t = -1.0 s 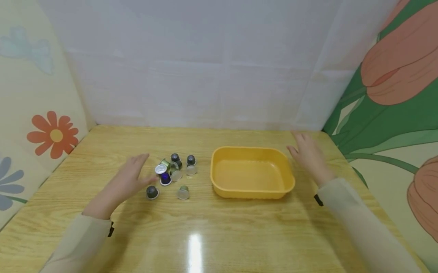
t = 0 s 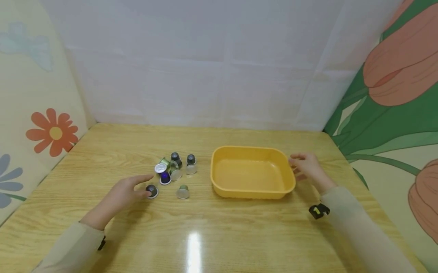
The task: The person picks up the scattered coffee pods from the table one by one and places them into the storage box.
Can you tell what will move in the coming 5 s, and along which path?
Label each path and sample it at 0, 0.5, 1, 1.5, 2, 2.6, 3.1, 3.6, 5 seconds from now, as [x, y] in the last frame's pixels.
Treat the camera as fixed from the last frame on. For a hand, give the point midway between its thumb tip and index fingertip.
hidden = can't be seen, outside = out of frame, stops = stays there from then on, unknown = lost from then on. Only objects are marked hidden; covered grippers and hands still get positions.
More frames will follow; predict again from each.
black coffee pod: [152, 191] [152, 191] [152, 191] [155, 190] [164, 191] [174, 185] [184, 180] [190, 176] [215, 168]
left hand: [145, 185] [146, 187] [148, 189] [151, 188] [160, 190] [171, 184] [180, 178] [186, 174] [209, 166]

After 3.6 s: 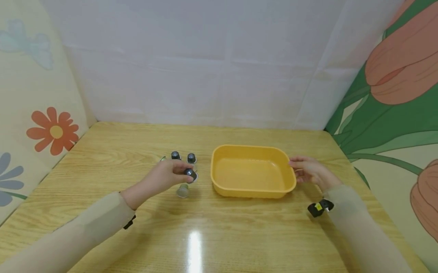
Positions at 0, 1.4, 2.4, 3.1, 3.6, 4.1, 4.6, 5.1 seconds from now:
black coffee pod: [190, 175] [215, 167] [229, 166] [235, 169] [237, 170] [239, 170] [241, 173] [241, 184]
left hand: [186, 173] [209, 165] [224, 165] [230, 169] [232, 169] [234, 170] [236, 173] [239, 171]

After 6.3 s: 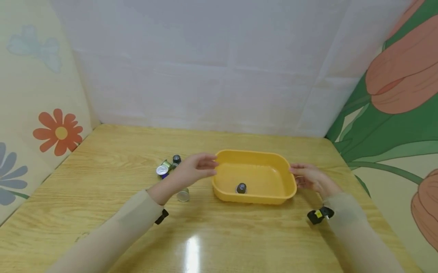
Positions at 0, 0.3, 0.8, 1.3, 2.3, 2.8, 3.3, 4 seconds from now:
left hand: [210, 165] [203, 170] [191, 175] [185, 182] [181, 192] [180, 192] [179, 194] [184, 186]

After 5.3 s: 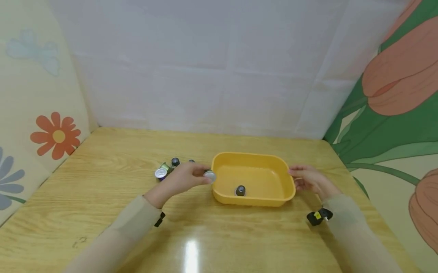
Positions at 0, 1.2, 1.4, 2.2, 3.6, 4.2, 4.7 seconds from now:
green coffee pod with silver lid: [209, 177] [227, 164] [229, 164] [231, 162] [237, 169] [238, 175] [238, 175]
left hand: [204, 173] [222, 163] [224, 162] [225, 161] [232, 173] [234, 173] [232, 166]

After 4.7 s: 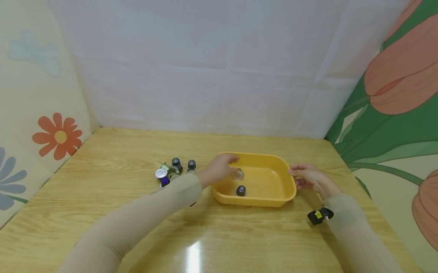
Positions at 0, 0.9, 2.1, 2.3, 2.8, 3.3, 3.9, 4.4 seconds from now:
left hand: [232, 166] [215, 168] [184, 178] [179, 179] [167, 180] [160, 180] [154, 182] [156, 182]

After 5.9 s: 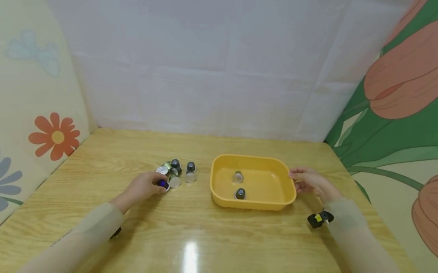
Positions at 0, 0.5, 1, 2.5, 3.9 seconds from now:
purple coffee pod: [164, 184] [163, 183] [170, 184] [199, 180] [219, 176]
left hand: [160, 186] [160, 184] [166, 184] [195, 179] [214, 175]

